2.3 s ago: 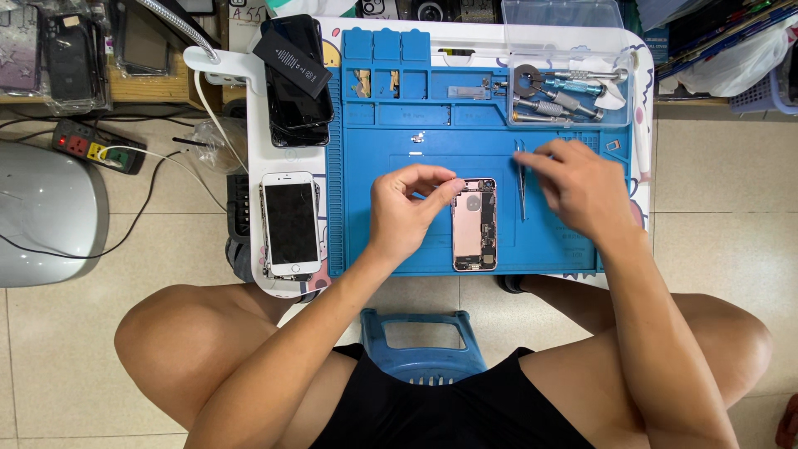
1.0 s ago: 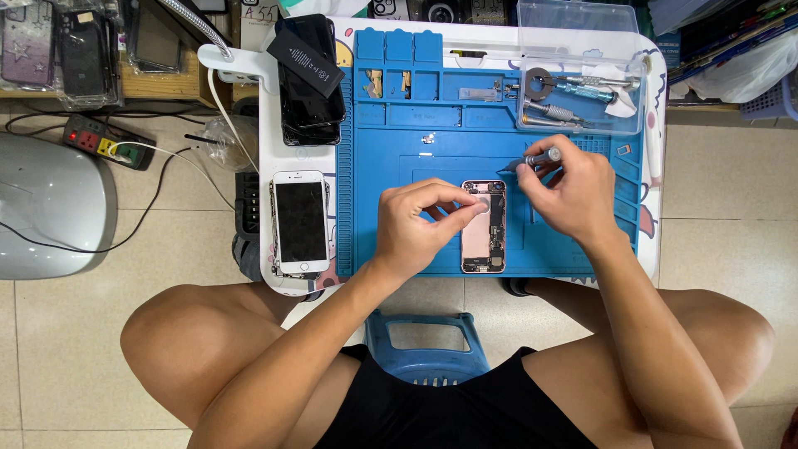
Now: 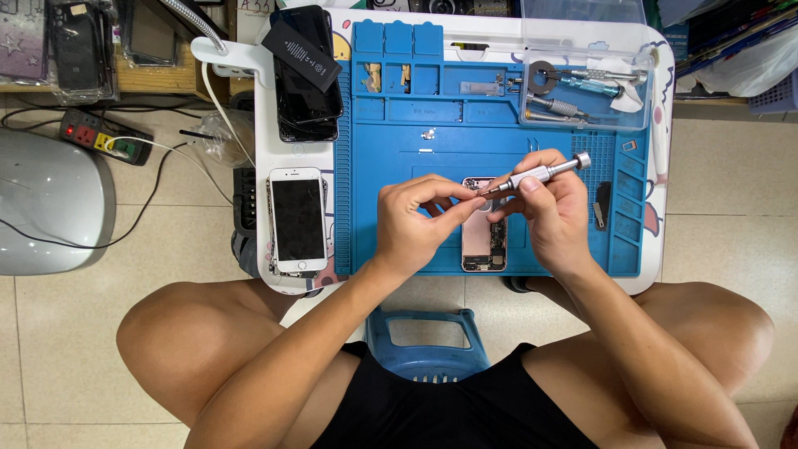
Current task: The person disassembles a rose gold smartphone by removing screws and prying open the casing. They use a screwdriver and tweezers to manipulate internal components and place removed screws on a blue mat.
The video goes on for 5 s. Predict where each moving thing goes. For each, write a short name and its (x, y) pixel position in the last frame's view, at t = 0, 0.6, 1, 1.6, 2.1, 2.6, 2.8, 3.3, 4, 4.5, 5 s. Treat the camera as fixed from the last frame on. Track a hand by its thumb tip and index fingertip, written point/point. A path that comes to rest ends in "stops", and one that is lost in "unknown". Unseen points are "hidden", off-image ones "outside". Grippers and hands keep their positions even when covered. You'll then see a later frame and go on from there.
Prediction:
silver precision screwdriver: (536, 176) (532, 178) (533, 179) (532, 178) (532, 174) (534, 174) (534, 175) (535, 177) (536, 178) (532, 176) (528, 162)
left hand: (476, 198)/(475, 195) (474, 200)/(473, 195) (475, 199)/(474, 194) (475, 200)/(475, 191) (474, 197)/(474, 185) (475, 196)/(480, 188) (475, 197)/(479, 189) (473, 198)/(477, 190) (472, 198)/(479, 190) (473, 198)/(477, 187) (462, 217)/(456, 195)
right hand: (525, 180)/(517, 173) (521, 180)/(514, 172) (519, 183)/(515, 173) (518, 181)/(514, 173) (520, 176)/(516, 170) (523, 177)/(518, 169) (523, 178)/(518, 170) (521, 181)/(520, 171) (520, 181)/(520, 173) (517, 179)/(517, 171) (505, 166)/(513, 159)

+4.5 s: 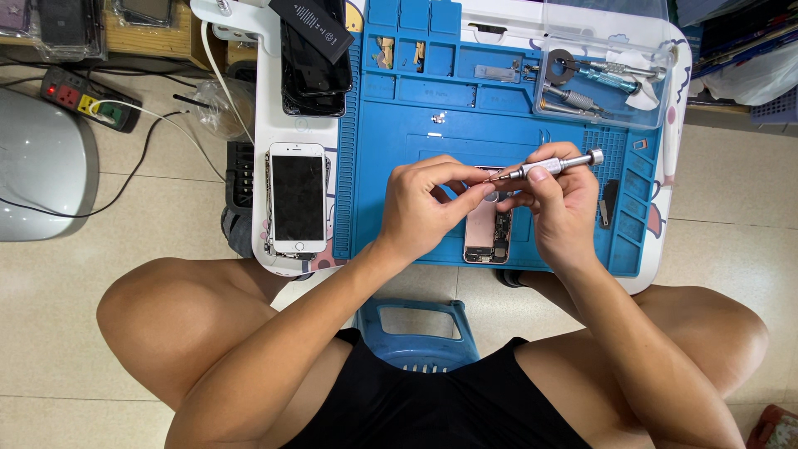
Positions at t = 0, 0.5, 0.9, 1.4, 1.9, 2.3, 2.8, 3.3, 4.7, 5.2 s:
silver precision screwdriver: (547, 167) (544, 152) (515, 158) (508, 163) (505, 164) (498, 168) (495, 169) (491, 165) (490, 163) (594, 108)
left hand: (485, 186)/(491, 174) (469, 206)/(465, 183) (475, 227)/(469, 186) stops
right hand: (532, 169)/(531, 161) (520, 155)/(527, 148) (493, 157)/(496, 152) (490, 166)/(492, 158) (487, 168)/(490, 159) (479, 165)/(483, 160) (479, 159)/(483, 152) (496, 149)/(484, 147) (488, 143)/(485, 135) (597, 105)/(601, 99)

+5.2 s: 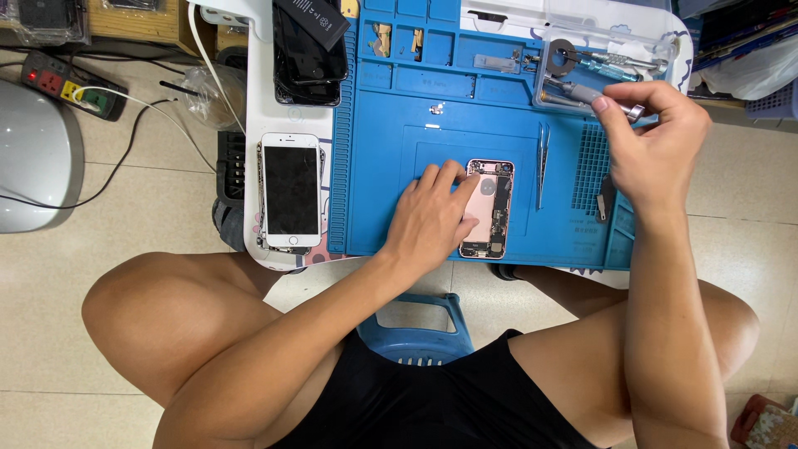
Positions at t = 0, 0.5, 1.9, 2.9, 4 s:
silver precision screwdriver: (598, 100) (604, 84) (592, 85) stops
metal tweezers: (542, 166) (542, 166) (542, 166) (475, 113) (470, 112)
left hand: (475, 222)/(473, 180) (475, 221)/(475, 162) (475, 222)/(476, 175) (453, 214)/(462, 187) (455, 208)/(462, 187)
right hand: (601, 96)/(606, 91) (612, 92)/(615, 85) (583, 117)/(591, 120) (478, 115)/(473, 107) (472, 113)/(468, 110)

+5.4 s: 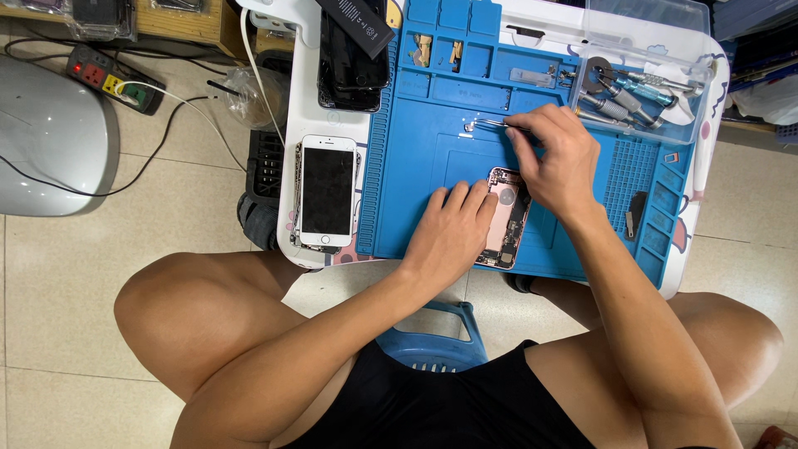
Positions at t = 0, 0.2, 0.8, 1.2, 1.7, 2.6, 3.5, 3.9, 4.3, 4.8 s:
metal tweezers: (506, 125) (507, 126) (501, 130) (502, 128) (504, 128) (502, 129) (526, 146) (533, 179) stops
small silver metal bracket: (469, 126) (469, 127) (469, 128) (470, 125) (471, 124) (470, 125) (493, 140) (500, 174) stops
left hand: (485, 217)/(491, 198) (485, 216)/(491, 198) (484, 216)/(489, 199) (484, 216)/(490, 197) (482, 216)/(490, 198) (481, 216)/(490, 199) (480, 218)/(489, 199) (482, 221)/(490, 198) (484, 225)/(492, 197) (495, 222)/(502, 178)
right hand: (510, 125)/(506, 124) (507, 126)/(505, 124) (506, 133)/(502, 129) (508, 131)/(503, 127) (510, 130)/(506, 126) (513, 128)/(503, 127) (539, 145)/(530, 144) (544, 180)/(538, 178) stops

